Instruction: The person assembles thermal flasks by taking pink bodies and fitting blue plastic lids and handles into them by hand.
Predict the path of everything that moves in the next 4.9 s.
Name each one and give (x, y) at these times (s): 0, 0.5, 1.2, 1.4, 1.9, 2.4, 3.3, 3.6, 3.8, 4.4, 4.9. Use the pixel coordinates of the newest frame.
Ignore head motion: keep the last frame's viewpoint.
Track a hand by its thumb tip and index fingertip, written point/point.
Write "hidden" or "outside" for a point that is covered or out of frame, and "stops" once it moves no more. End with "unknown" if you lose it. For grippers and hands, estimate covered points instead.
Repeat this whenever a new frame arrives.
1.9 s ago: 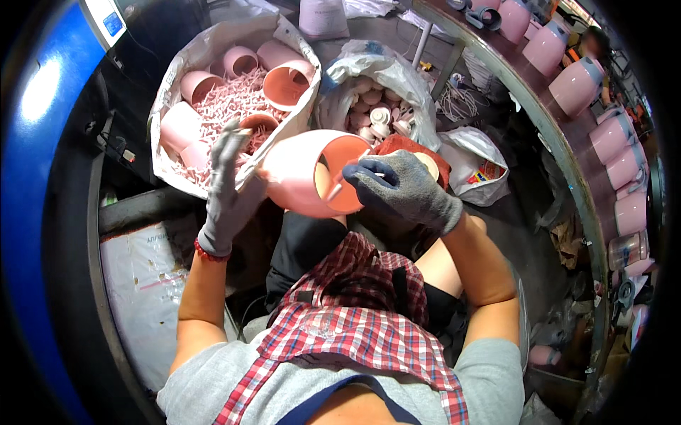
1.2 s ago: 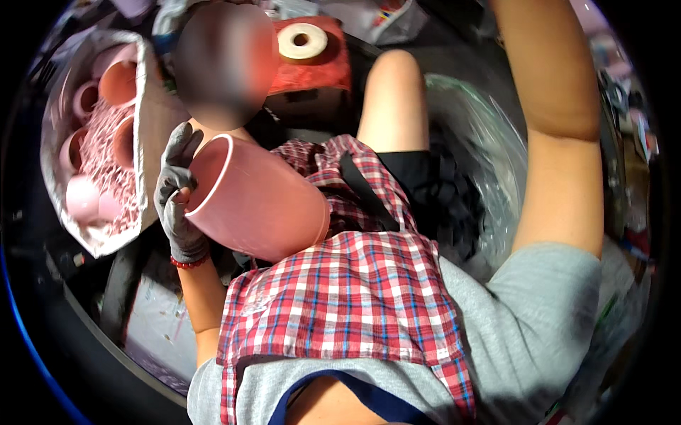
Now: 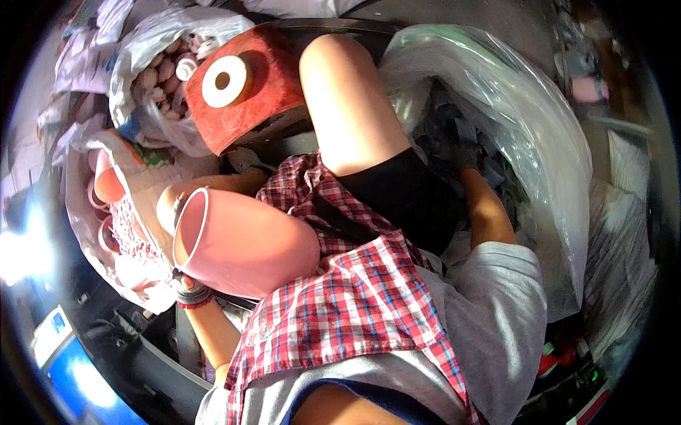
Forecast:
pink flask body: (247, 243) (254, 223) (275, 251) (281, 242) (280, 248) (289, 246) (284, 254) (281, 255) (267, 244) (177, 166) (218, 126)
blue spout top with handle: hidden (465, 74) (218, 228) (225, 212) (230, 209) (243, 208) (245, 199) (244, 199) (219, 192) (119, 153) (179, 107)
cream ring-shaped disc: (226, 81) (226, 81) (226, 81) (226, 81) (226, 81) (226, 81) (226, 81) (226, 81) (226, 81) (236, 65) (115, 131)
left hand: (176, 283)/(186, 228) (229, 268)/(207, 166) (244, 276)/(228, 166) (250, 266)/(230, 160) (259, 277)/(232, 167) (263, 268)/(253, 166) (265, 248)/(225, 153) (269, 234)/(234, 158) (236, 230)/(206, 165) (142, 169)/(107, 153) (215, 105)/(145, 94)
right hand: (449, 154)/(453, 142) (477, 70)/(475, 38) (259, 239)/(196, 205) (268, 223)/(205, 185) (280, 229)/(228, 185) (289, 225)/(245, 187) (286, 224)/(252, 177) (288, 219)/(249, 180) (235, 155)/(199, 128) (239, 77)/(225, 50) (136, 84)/(99, 62)

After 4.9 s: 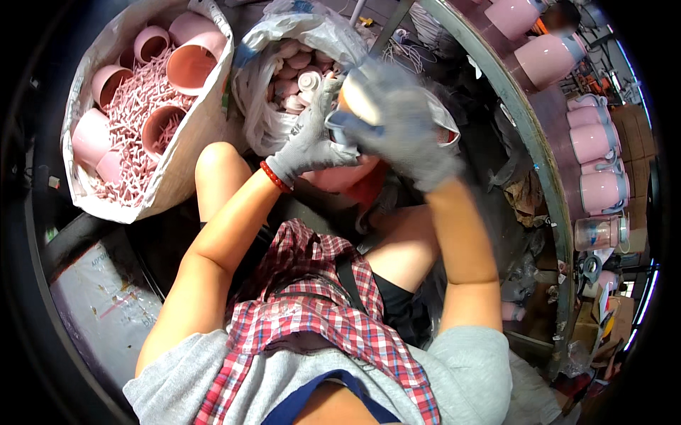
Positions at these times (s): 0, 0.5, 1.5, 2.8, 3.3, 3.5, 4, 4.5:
pink flask body: (343, 173) (385, 144) (442, 107) (394, 155) (395, 191) (387, 228) (387, 170) (341, 312)
blue spout top with handle: (340, 125) (341, 101) (422, 56) (289, 135) (302, 174) (329, 295) (272, 151) (357, 286)
cream ring-shaped disc: (361, 100) (427, 102) (373, 155) stops
pink screw stopper lid: hidden hidden hidden (253, 132) (261, 176) (306, 334) (220, 158) (294, 337)
left hand: (362, 163)/(334, 80) (340, 155)/(311, 90) (312, 103)/(301, 86) (247, 97)/(280, 85) (270, 176)/(283, 120) (318, 333)/(362, 283) (226, 142)/(245, 80) (306, 361)/(374, 316)
right hand: (386, 96)/(408, 49) (420, 95)/(431, 73) (466, 119)/(453, 110) (429, 191)/(435, 164) (432, 207)/(439, 183) (412, 171)/(403, 154) (436, 174)/(460, 141) (350, 219)/(341, 197)

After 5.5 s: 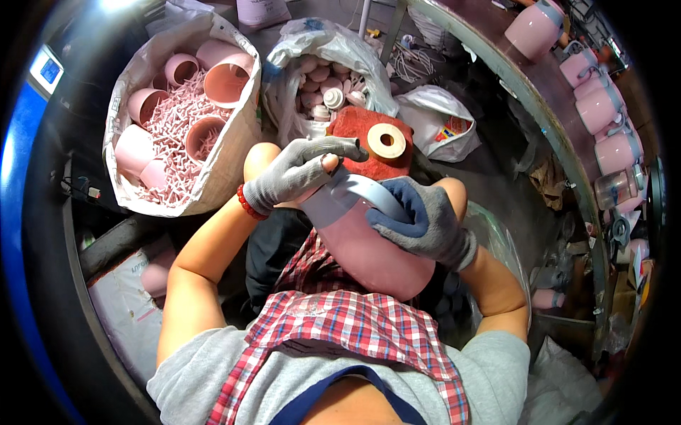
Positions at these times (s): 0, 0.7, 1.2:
pink flask body: (375, 251) (375, 232) (388, 244)
blue spout top with handle: (334, 199) (324, 222) (336, 226)
pink screw stopper lid: (311, 187) (297, 219) (305, 220)
left hand: (335, 159)/(359, 151) (322, 169)/(321, 177) (327, 212)/(328, 185)
right hand: (374, 220)/(380, 193) (340, 283)/(335, 243) (344, 300)/(338, 266)

